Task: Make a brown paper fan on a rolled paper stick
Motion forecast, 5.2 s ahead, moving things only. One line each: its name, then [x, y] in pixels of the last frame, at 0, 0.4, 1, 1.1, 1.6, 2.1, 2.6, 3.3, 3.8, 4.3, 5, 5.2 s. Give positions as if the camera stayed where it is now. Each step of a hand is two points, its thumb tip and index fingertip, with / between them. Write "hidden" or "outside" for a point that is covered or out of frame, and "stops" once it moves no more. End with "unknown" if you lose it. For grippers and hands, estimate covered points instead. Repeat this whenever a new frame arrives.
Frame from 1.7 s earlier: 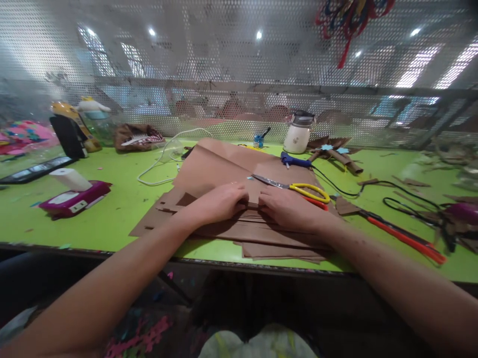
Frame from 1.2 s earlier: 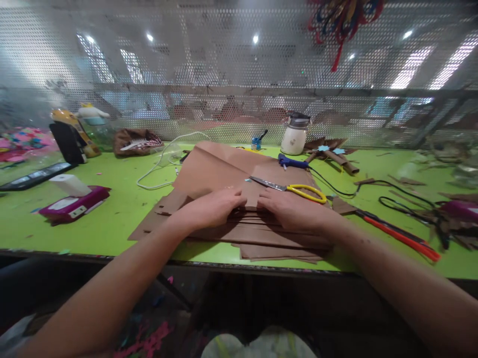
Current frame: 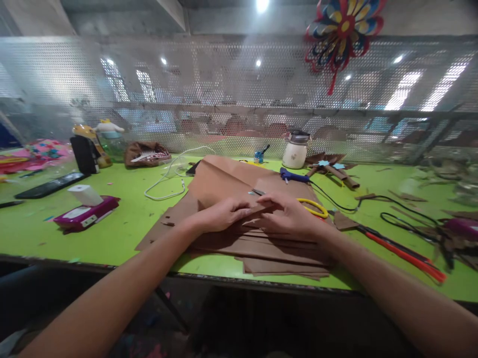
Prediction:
pleated brown paper piece: [256, 210] [256, 203] [256, 204] [256, 204] [256, 207] [258, 206] [257, 199] [258, 209] [254, 211] [252, 218] [257, 217] [257, 214]
left hand: [256, 212]/[254, 220] [256, 210]/[256, 216] [255, 210]/[259, 211] [256, 210]/[256, 215] [258, 212]/[261, 214] [254, 210]/[252, 218] [249, 201]/[239, 217] [244, 187]/[248, 188] [254, 215]/[252, 218] [249, 217]/[248, 218] [252, 219]/[252, 221] [247, 219]/[250, 222]
right hand: [262, 218]/[256, 205] [264, 204]/[264, 206] [264, 203]/[263, 204] [265, 202]/[264, 203] [261, 205]/[262, 209] [268, 196]/[272, 204] [281, 189]/[271, 179] [263, 211]/[255, 212] [255, 218]/[257, 223] [257, 219]/[255, 222] [264, 219]/[264, 223] [269, 219]/[267, 224]

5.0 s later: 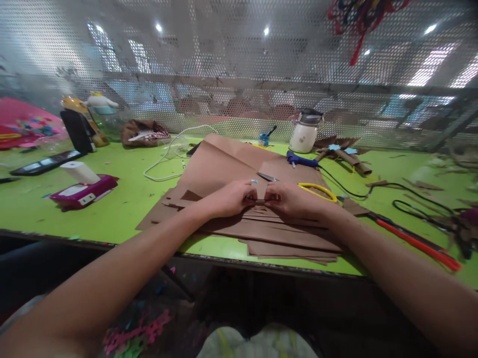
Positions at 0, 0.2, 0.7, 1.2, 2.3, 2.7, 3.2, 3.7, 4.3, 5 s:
pleated brown paper piece: [261, 200] [260, 197] [257, 194] [258, 192] [258, 193] [259, 202] [257, 197] [261, 192] [261, 193] [266, 189]

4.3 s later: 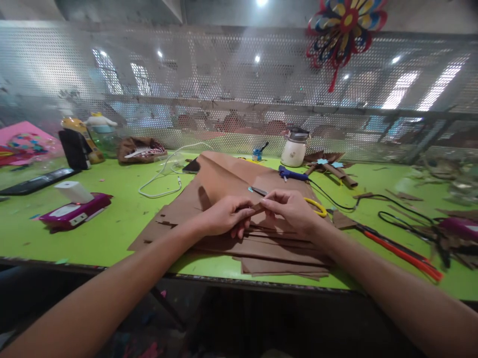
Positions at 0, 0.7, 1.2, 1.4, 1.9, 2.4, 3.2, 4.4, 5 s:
pleated brown paper piece: [255, 210] [259, 205] [266, 199] [265, 200] [259, 207] [262, 203] [261, 188] [254, 185] [244, 176]
scissors with yellow and red handles: [303, 202] [303, 202] [303, 202] [303, 202] [303, 202] [303, 202] [303, 202] [303, 202] [285, 201]
left hand: [257, 212]/[257, 219] [256, 210]/[256, 220] [260, 212]/[258, 219] [259, 213]/[253, 222] [261, 210]/[262, 216] [261, 209]/[258, 213] [266, 187]/[261, 190] [255, 181]/[254, 179] [241, 171]/[241, 170]
right hand: [261, 202]/[263, 208] [268, 195]/[269, 201] [267, 197]/[270, 200] [270, 193]/[272, 197] [261, 197]/[265, 204] [268, 189]/[268, 202] [259, 193]/[255, 195] [258, 205]/[263, 213] [305, 214]/[285, 202]

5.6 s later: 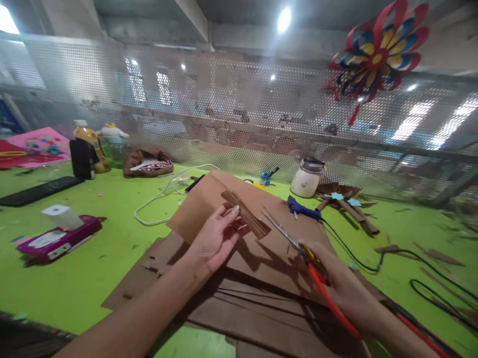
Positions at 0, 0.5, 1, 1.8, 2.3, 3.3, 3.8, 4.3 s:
pleated brown paper piece: [246, 214] [244, 212] [246, 213] [247, 213] [253, 222] [263, 233] [264, 234] [275, 249]
scissors with yellow and red handles: [305, 253] [305, 263] [308, 267] [307, 268] [305, 270] [305, 272] stops
left hand: [241, 210]/[241, 202] [242, 209]/[242, 200] [243, 210]/[243, 201] [243, 211]/[240, 203] [249, 217]/[248, 209] [257, 226]/[258, 212] [259, 225]/[258, 210] [268, 239]/[267, 221]
right hand: [309, 272]/[295, 245] [300, 282]/[297, 257] [300, 285]/[299, 260] [302, 287]/[300, 262] [296, 289]/[297, 261] [296, 290]/[296, 260] [298, 291]/[295, 263] [300, 285]/[298, 260]

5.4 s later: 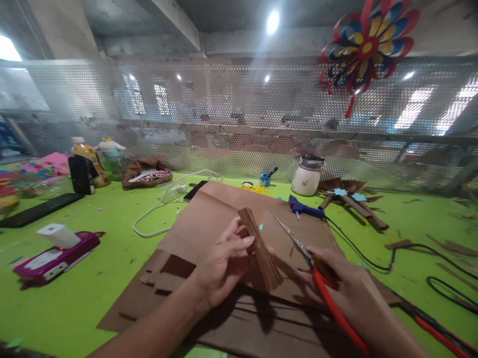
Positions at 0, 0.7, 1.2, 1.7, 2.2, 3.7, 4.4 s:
pleated brown paper piece: [261, 249] [256, 259] [255, 257] [258, 279] [272, 244] [285, 277] [286, 270]
scissors with yellow and red handles: [311, 263] [310, 260] [306, 267] [312, 279] [321, 296] stops
left hand: [255, 240]/[256, 224] [255, 249]/[269, 239] [259, 249]/[268, 242] [270, 266]/[284, 254] [266, 250]/[270, 253] [294, 285]/[300, 297] [297, 273]/[301, 277]
right hand: [307, 274]/[304, 255] [306, 270]/[305, 251] [310, 268]/[302, 247] [282, 278]/[270, 262] [291, 272]/[283, 266] [297, 283]/[282, 267] [298, 265]/[289, 265]

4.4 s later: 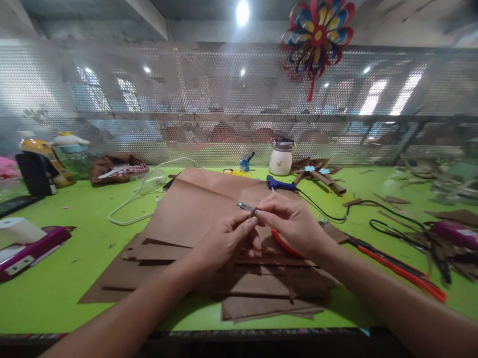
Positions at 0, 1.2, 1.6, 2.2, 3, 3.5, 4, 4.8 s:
pleated brown paper piece: [252, 221] [229, 207] [231, 216] [231, 214] [230, 217] [226, 217] [234, 221] [234, 220]
scissors with yellow and red handles: [278, 231] [277, 215] [277, 218] [285, 217] [285, 218] [282, 210] [268, 219] [268, 219]
left hand: [259, 220]/[266, 227] [231, 200]/[242, 210] [235, 202]/[234, 229] [238, 206]/[245, 218] [236, 208]/[233, 229] [234, 204]/[244, 202] [244, 216]/[244, 203] [245, 215]/[247, 215]
right hand: [261, 214]/[255, 217] [274, 227]/[258, 208] [281, 231]/[259, 208] [288, 226]/[268, 209] [289, 230]/[268, 213] [281, 217]/[274, 212] [268, 214]/[265, 209] [241, 255]/[247, 259]

